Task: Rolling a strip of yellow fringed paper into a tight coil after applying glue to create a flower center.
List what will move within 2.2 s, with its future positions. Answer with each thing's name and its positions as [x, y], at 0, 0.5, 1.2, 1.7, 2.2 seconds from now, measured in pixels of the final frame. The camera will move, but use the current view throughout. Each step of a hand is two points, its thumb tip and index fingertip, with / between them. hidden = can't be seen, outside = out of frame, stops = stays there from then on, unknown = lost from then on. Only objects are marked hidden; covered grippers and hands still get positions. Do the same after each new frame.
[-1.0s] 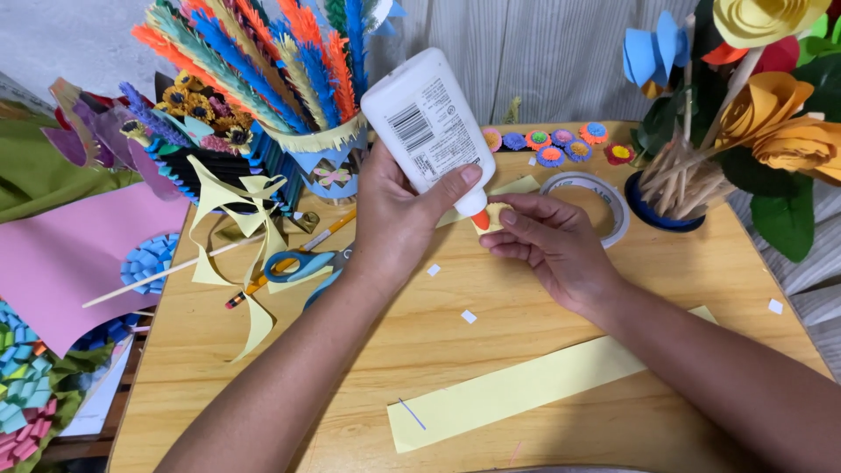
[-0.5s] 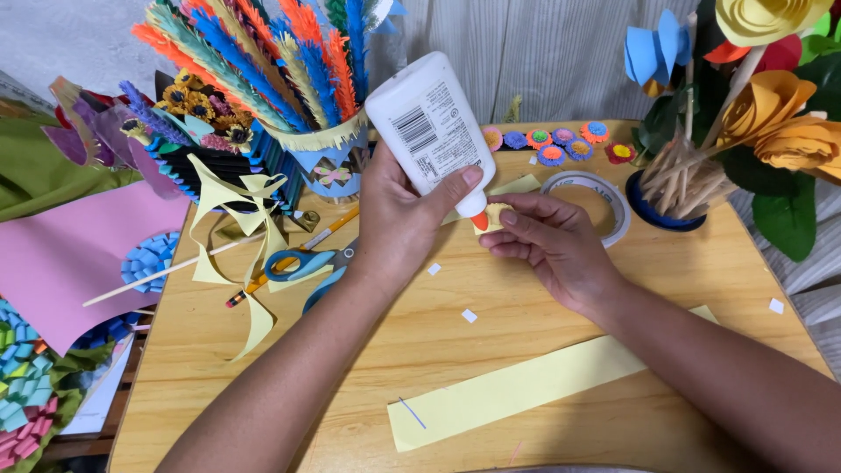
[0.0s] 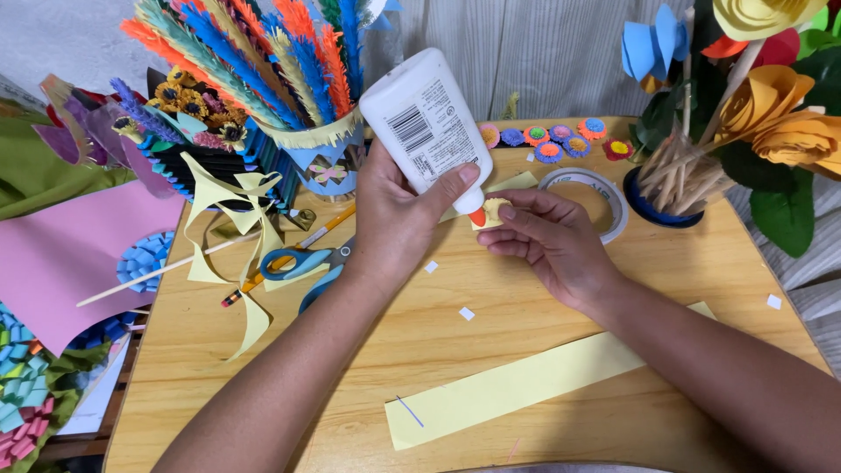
white glue bottle with orange tip: [426, 129] [427, 127] [452, 130] [479, 145] [409, 120]
left hand: [471, 168]/[441, 135] [475, 167]/[441, 133] [471, 174]/[440, 123] [431, 153]/[439, 136] [467, 152]/[441, 140]

